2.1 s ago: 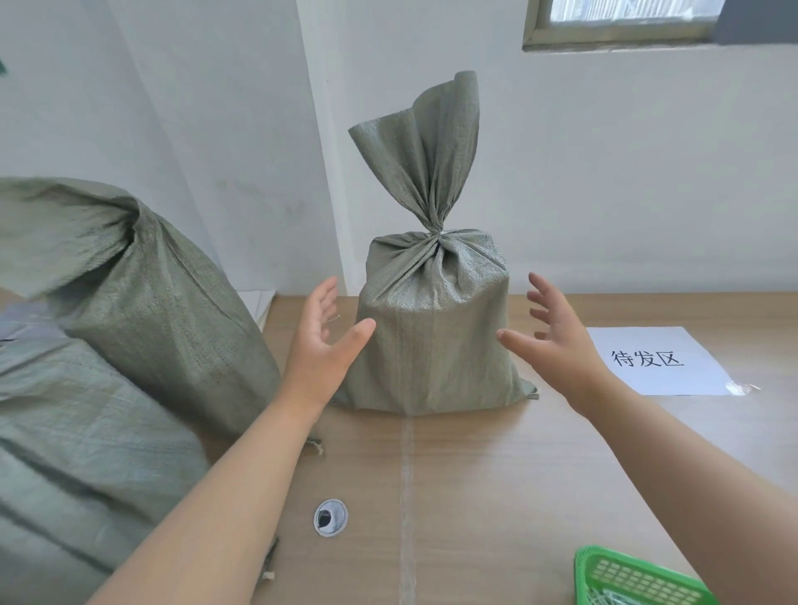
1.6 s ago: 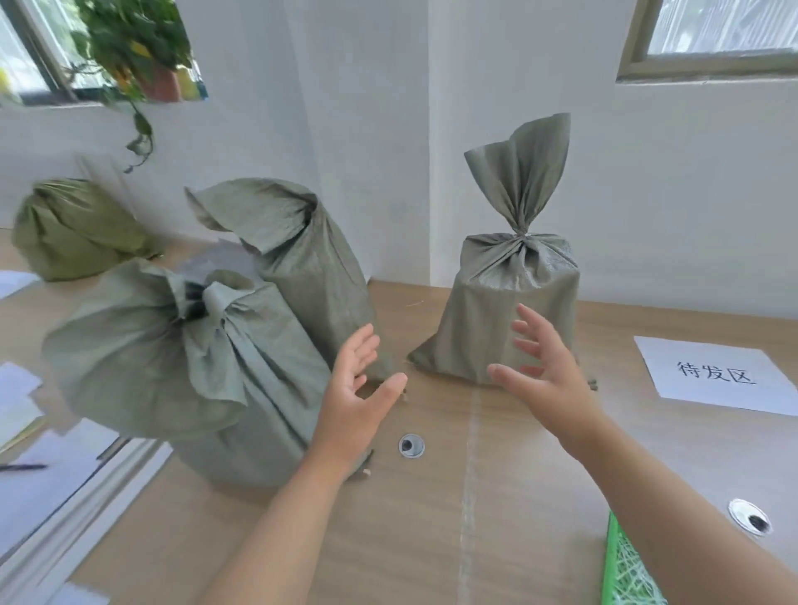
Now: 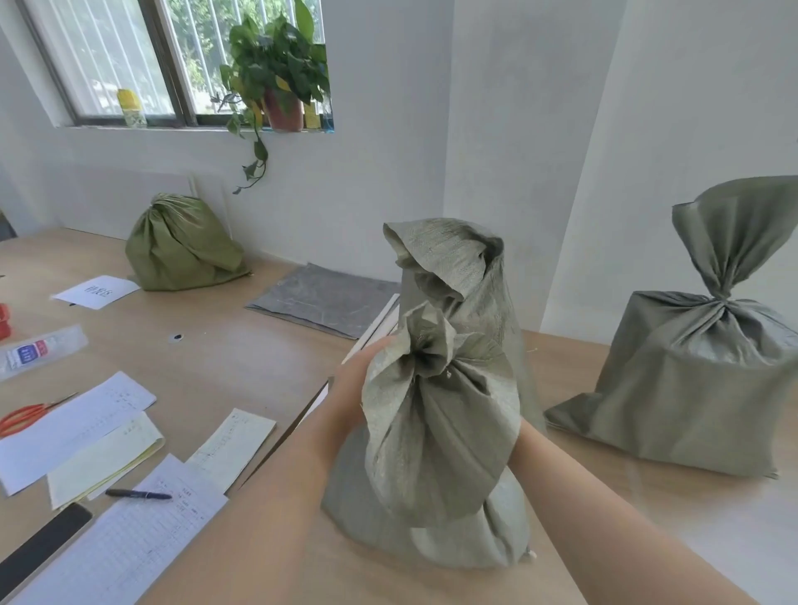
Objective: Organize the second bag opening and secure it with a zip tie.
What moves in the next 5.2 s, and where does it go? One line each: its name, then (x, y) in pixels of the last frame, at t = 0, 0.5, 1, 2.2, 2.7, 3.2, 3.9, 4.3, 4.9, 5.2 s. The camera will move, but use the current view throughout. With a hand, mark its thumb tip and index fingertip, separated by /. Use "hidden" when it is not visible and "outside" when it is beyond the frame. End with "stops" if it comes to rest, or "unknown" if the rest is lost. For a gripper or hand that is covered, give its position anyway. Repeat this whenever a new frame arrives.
gray-green woven sack: hidden hidden (500, 509) outside outside outside outside outside outside outside

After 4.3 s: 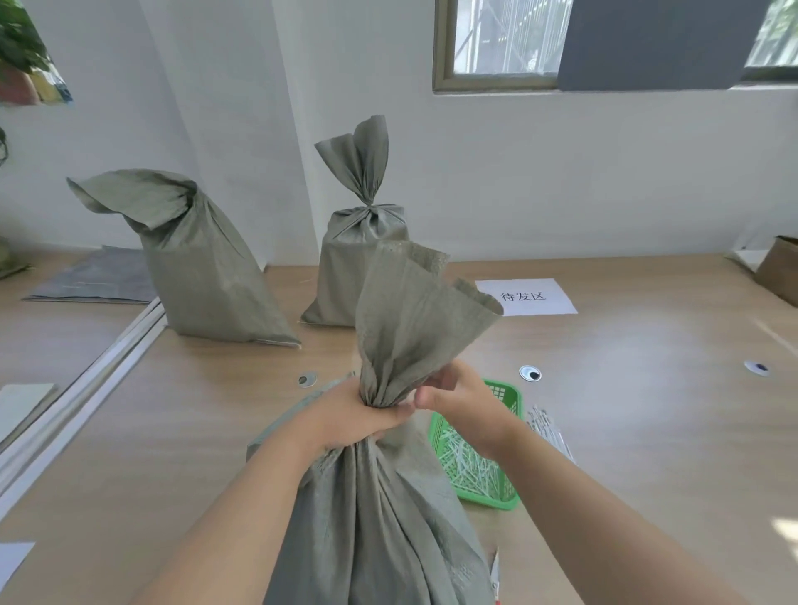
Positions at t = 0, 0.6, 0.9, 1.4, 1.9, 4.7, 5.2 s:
gray-green woven sack: (372, 468) (401, 445) (414, 435) (409, 437) (396, 446) (377, 486) (364, 473)
white zip tie: hidden hidden hidden (560, 474) (566, 452) hidden (370, 421)
left hand: (416, 405)/(392, 430) (439, 385)/(405, 398) (440, 380)/(410, 396) (435, 381)/(402, 402) (427, 389)/(395, 409) (351, 399)/(354, 384) (385, 400)/(371, 401)
right hand: (406, 389)/(399, 361) (549, 459)/(548, 446) (567, 486)/(562, 481) (570, 487)/(568, 489) (568, 452)/(564, 455) (367, 425)/(366, 431) (383, 433)/(370, 437)

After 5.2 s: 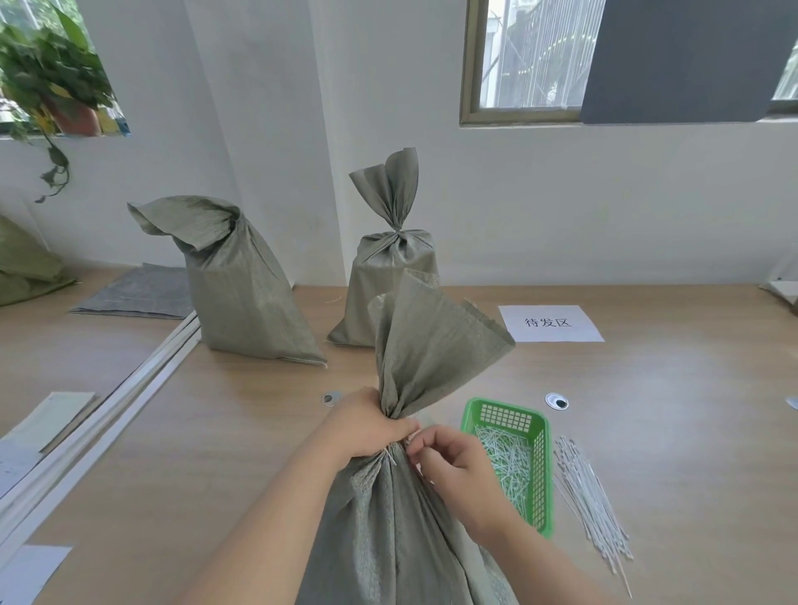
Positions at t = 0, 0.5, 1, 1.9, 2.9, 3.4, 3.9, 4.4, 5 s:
gray-green woven sack: (399, 493) (388, 501) (383, 505) (373, 501) (375, 493) (383, 493) (378, 499) (379, 502) (386, 499)
white zip tie: (407, 440) (393, 451) (399, 442) (387, 441) (395, 432) (393, 440) (407, 447) (407, 454) (409, 447)
left hand: (421, 421)/(404, 421) (409, 420)/(394, 430) (411, 440)/(399, 441) (409, 423)/(398, 438) (401, 433)/(398, 434) (410, 417)/(403, 431) (409, 456)/(394, 451) (398, 457)/(374, 442) (394, 438)/(386, 434)
right hand: (419, 454)/(407, 457) (385, 449)/(401, 462) (402, 436)/(416, 459) (404, 445)/(400, 437) (402, 436)/(395, 426) (413, 447)/(410, 448) (414, 451)/(414, 465) (421, 456)/(421, 471) (441, 446)/(429, 450)

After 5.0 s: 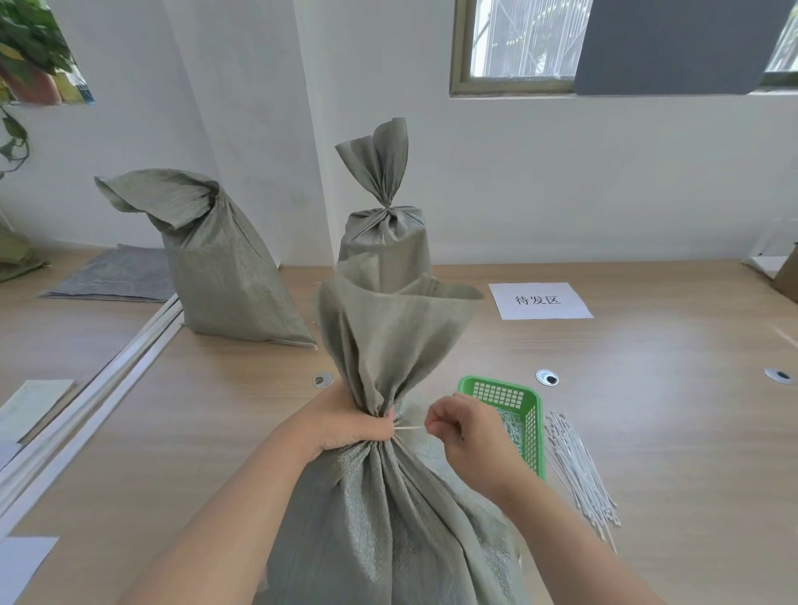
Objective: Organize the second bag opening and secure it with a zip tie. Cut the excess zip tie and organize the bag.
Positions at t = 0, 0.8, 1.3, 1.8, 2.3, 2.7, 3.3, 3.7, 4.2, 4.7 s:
gray-green woven sack: (384, 480) (385, 483) (384, 488) (385, 487) (387, 495) (386, 502) (378, 493) (385, 493) (385, 490) (379, 481)
white zip tie: (407, 428) (395, 430) (392, 436) (399, 431) stops
red-handled scissors: hidden hidden hidden outside outside outside outside outside (573, 572) (511, 457)
left hand: (391, 420)/(383, 416) (388, 434)/(384, 428) (390, 433)/(382, 434) (386, 432)/(397, 420) (390, 427)/(396, 418) (390, 424)/(394, 418) (382, 423)/(390, 409) (388, 424)/(397, 414) (390, 425)/(397, 410) (392, 427)/(393, 399)
right hand: (439, 425)/(427, 430) (413, 425)/(406, 433) (404, 436)/(430, 446) (407, 442)/(409, 426) (507, 507)/(500, 483) outside/(529, 582) outside outside (570, 588)/(575, 574) (483, 437)/(510, 460)

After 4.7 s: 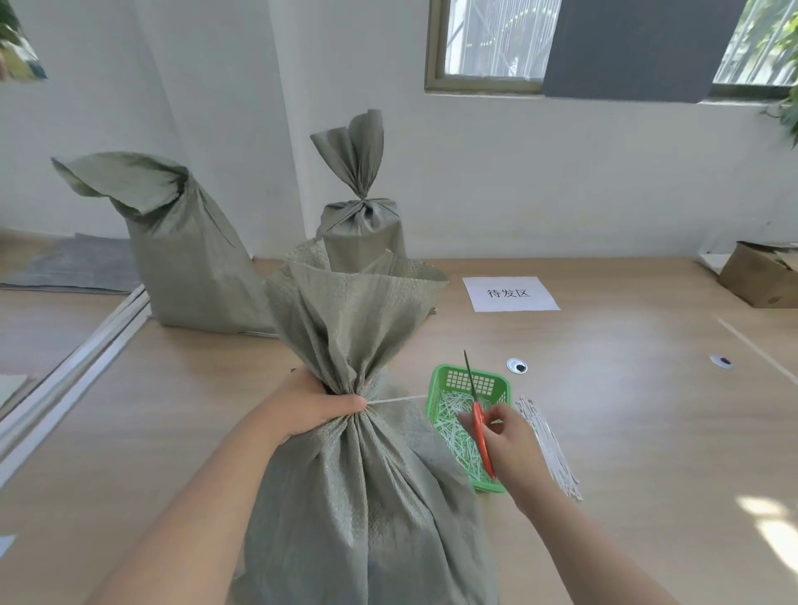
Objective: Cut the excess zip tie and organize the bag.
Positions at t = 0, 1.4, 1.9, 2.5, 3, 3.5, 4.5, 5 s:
gray-green woven sack: (355, 459) (349, 452) (353, 451) (362, 453) (360, 459) (358, 460) (362, 477) (338, 447)
white zip tie: (380, 400) (380, 400) (380, 400) (380, 400) (380, 400) (380, 400) (380, 400) (356, 372)
red-handled scissors: (479, 420) (372, 448) (398, 452) (505, 507) (515, 568) (515, 582) stops
left hand: (368, 406)/(369, 381) (365, 399)/(368, 387) (365, 400)/(372, 378) (368, 400)/(372, 382) (367, 401)/(366, 380) (364, 398)/(370, 386) (295, 493)/(283, 473) (257, 510)/(265, 451)
right hand: (455, 415)/(480, 437) (364, 444)/(385, 479) (381, 452)/(403, 484) (496, 506)/(519, 524) (514, 578)/(526, 590) (499, 511)/(504, 507) (389, 549)/(419, 459) (362, 526)/(396, 446)

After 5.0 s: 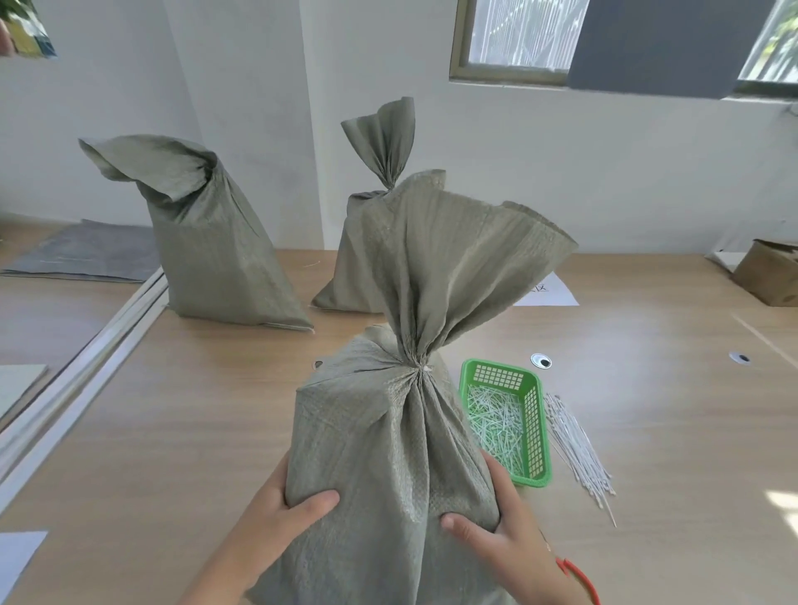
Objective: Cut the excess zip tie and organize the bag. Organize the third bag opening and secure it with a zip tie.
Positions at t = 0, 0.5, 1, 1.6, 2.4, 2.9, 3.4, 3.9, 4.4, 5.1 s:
gray-green woven sack: (393, 443) (389, 361) (560, 243) (604, 199) (535, 247) stops
white zip tie: (424, 368) (430, 266) (604, 132) (617, 129) (542, 199) (542, 198) (543, 197) (543, 197) hidden hidden
left hand: (343, 510)/(328, 447) (330, 405)/(324, 353) (514, 235)/(492, 208) (576, 198)/(550, 185) (515, 248)/(502, 240) (515, 249)/(495, 233) (529, 244)/(505, 222) (505, 253)/(502, 221) (366, 287)/(364, 242) (209, 275)/(200, 239)
right hand: (439, 524)/(461, 443) (439, 426)/(456, 367) (624, 267)/(624, 234) (642, 207)/(636, 190) (557, 250)/(556, 237) (559, 251)/(564, 233) (576, 249)/(581, 225) (575, 242)/(580, 210) (473, 271)/(483, 224) (303, 241)/(314, 202)

